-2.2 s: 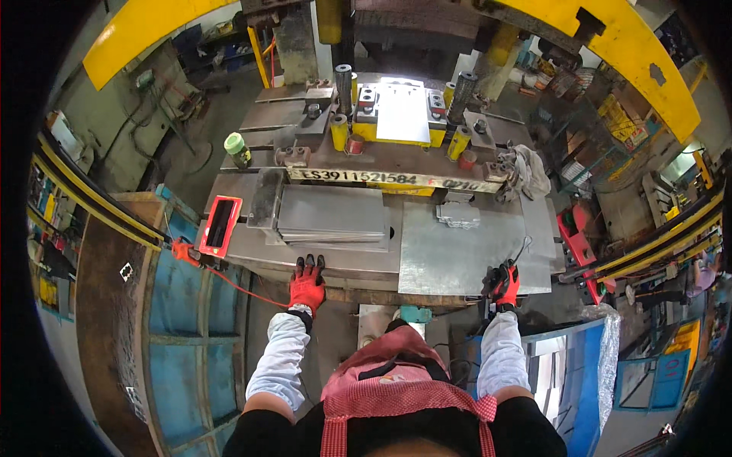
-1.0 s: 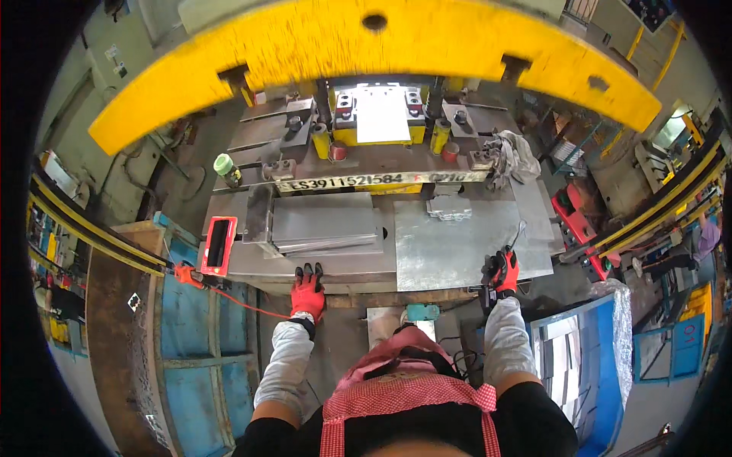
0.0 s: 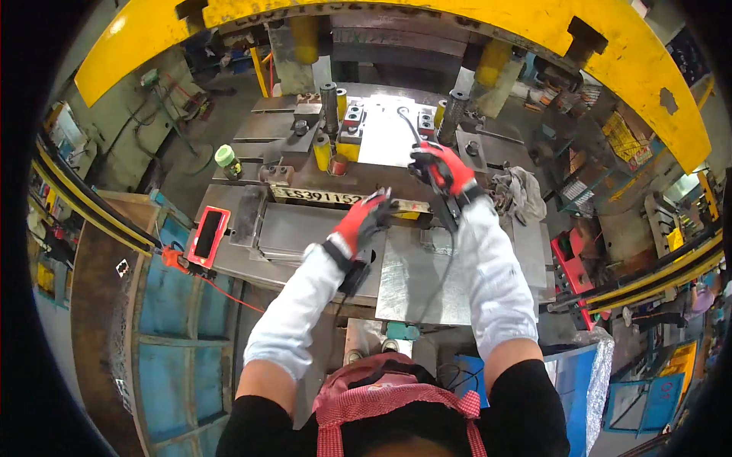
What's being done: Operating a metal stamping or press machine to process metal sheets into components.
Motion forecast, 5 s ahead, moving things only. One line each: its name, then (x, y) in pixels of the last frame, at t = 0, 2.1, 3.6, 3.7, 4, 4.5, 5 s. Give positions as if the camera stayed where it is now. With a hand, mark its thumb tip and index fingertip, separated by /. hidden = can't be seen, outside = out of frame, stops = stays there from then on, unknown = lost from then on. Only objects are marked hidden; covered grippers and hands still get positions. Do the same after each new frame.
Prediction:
metal pick-up wand with round tip: (413, 129) (395, 148) (504, 269) stops
rectangular steel sheet: (387, 135) (382, 149) (389, 147) (388, 147) (389, 146) (388, 146) (386, 152)
left hand: (383, 195)/(394, 199) (362, 183)/(379, 183) (368, 176)/(382, 180) (368, 177)/(381, 181) (368, 176)/(384, 179) (366, 175)/(382, 180) (374, 194)/(385, 183)
right hand: (426, 167)/(422, 160) (413, 175)/(405, 167) (487, 280)/(482, 283) stops

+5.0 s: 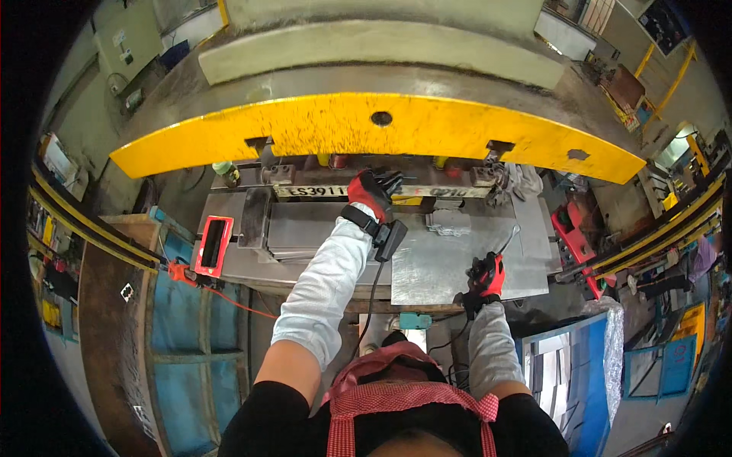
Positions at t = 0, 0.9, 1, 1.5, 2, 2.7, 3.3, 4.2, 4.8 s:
metal pick-up wand with round tip: (507, 242) (466, 181) (423, 139) (452, 230) (470, 233) (385, 207) (448, 229) (450, 186) (508, 244)
rectangular steel sheet: (388, 140) (387, 151) (390, 162) (261, 303) (102, 364) hidden hidden hidden hidden
rectangular steel sheet: (305, 225) (305, 225) (305, 225) (305, 225) (305, 225) (318, 221) (387, 167) (389, 137) (389, 138)
small stamped steel part: hidden (390, 117) (390, 117) (428, 208) (447, 221) hidden hidden hidden hidden
left hand: (380, 183)/(390, 171) (358, 199)/(375, 196) (362, 208)/(376, 208) (241, 356)/(238, 340) (146, 320)/(147, 308) (333, 259)/(348, 253) (363, 205)/(368, 197) (373, 168)/(388, 171) (373, 166)/(393, 170)
right hand: (496, 255)/(488, 260) (464, 219)/(462, 210) (438, 178)/(434, 172) (473, 261)/(464, 248) (485, 255)/(483, 257) (409, 228)/(408, 226) (473, 275)/(460, 251) (466, 224)/(461, 216) (493, 261)/(494, 263)

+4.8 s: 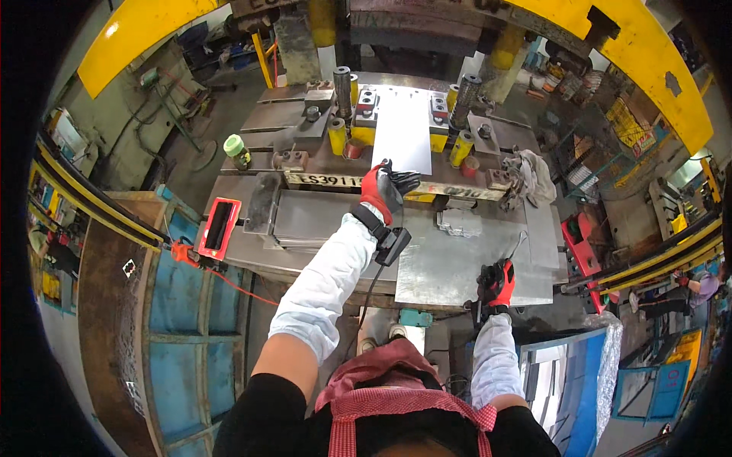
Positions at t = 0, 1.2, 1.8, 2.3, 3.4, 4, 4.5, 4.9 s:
metal pick-up wand with round tip: (516, 249) (515, 249) (516, 247) (429, 111) (478, 241) (514, 263) stops
rectangular steel sheet: (403, 131) hidden (405, 130) (399, 130) (402, 116) stops
small stamped steel part: hidden hidden hidden (401, 95) (459, 220) stops
left hand: (385, 159)/(404, 165) (381, 163)/(402, 166) (384, 157)/(406, 166) (384, 163)/(402, 173) (386, 135)/(400, 138) (318, 269)/(314, 254) (324, 287)/(320, 264) (323, 285)/(320, 262)
right hand: (499, 265)/(500, 266) (499, 264)/(501, 268) (501, 264)/(499, 267) (440, 145)/(434, 136) (483, 268)/(478, 268) (505, 278)/(502, 283) stops

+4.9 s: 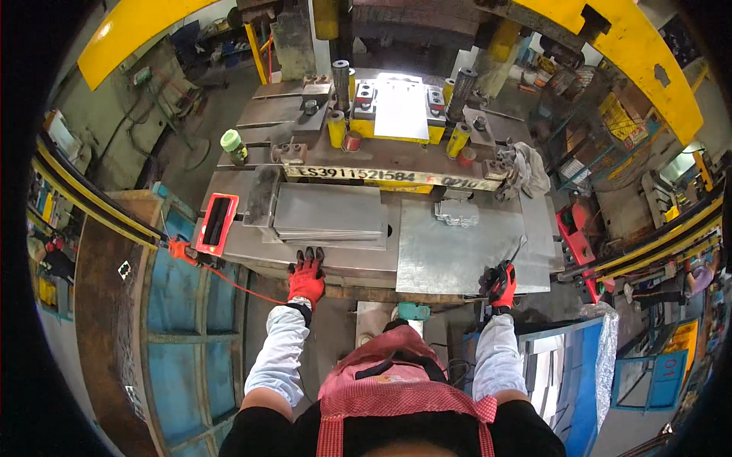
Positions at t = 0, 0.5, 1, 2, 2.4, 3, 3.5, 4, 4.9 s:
metal pick-up wand with round tip: (516, 252) (516, 253) (516, 252) (481, 161) (435, 102) (482, 227) (484, 225) (417, 234) (423, 117)
rectangular steel sheet: (401, 109) (401, 109) (401, 109) (401, 109) (400, 109) (358, 149) (352, 201) (394, 239) (403, 122)
small stamped steel part: hidden hidden hidden hidden (408, 86) (463, 213) (457, 211) stops
left hand: (323, 278)/(319, 254) (322, 276)/(318, 257) (323, 275)/(316, 256) (354, 256)/(348, 256) (395, 135)/(408, 136) (296, 154)/(299, 144) (300, 189)/(306, 173) (362, 188)/(371, 183) (391, 168)/(409, 163)
right hand: (503, 266)/(502, 269) (503, 266)/(502, 272) (501, 268)/(502, 268) (480, 197)/(480, 183) (446, 137)/(440, 129) (490, 256)/(483, 246) (492, 250)/(487, 242) (451, 277)/(438, 242) (432, 141)/(428, 141)

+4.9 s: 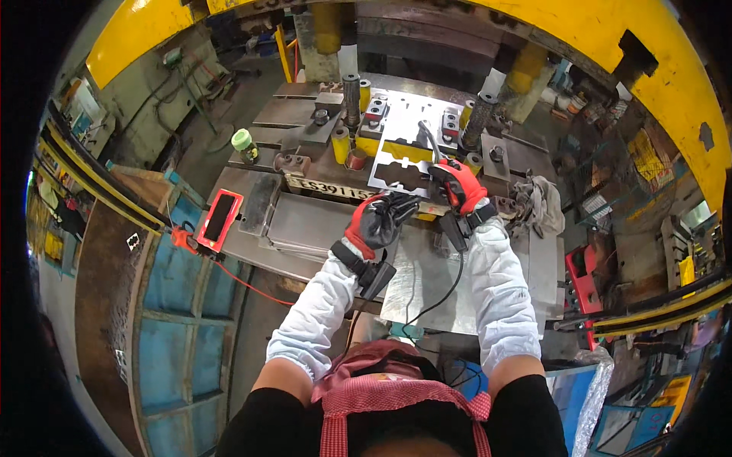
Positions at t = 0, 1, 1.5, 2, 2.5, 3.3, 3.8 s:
metal pick-up wand with round tip: (431, 142) (508, 265) (513, 281) stops
rectangular steel sheet: (408, 146) (405, 146) (407, 145) (406, 146) (408, 144) (406, 176) (406, 145)
left hand: (387, 196)/(409, 191) (384, 182)/(401, 187) (387, 180)/(405, 181) (387, 180)/(404, 182) (387, 178)/(403, 182) (402, 185)/(413, 180) (387, 178)/(401, 179)
right hand: (438, 170)/(433, 169) (485, 293)/(502, 276) (503, 289)/(489, 301) (496, 290)/(496, 295) (497, 290)/(497, 290) stops

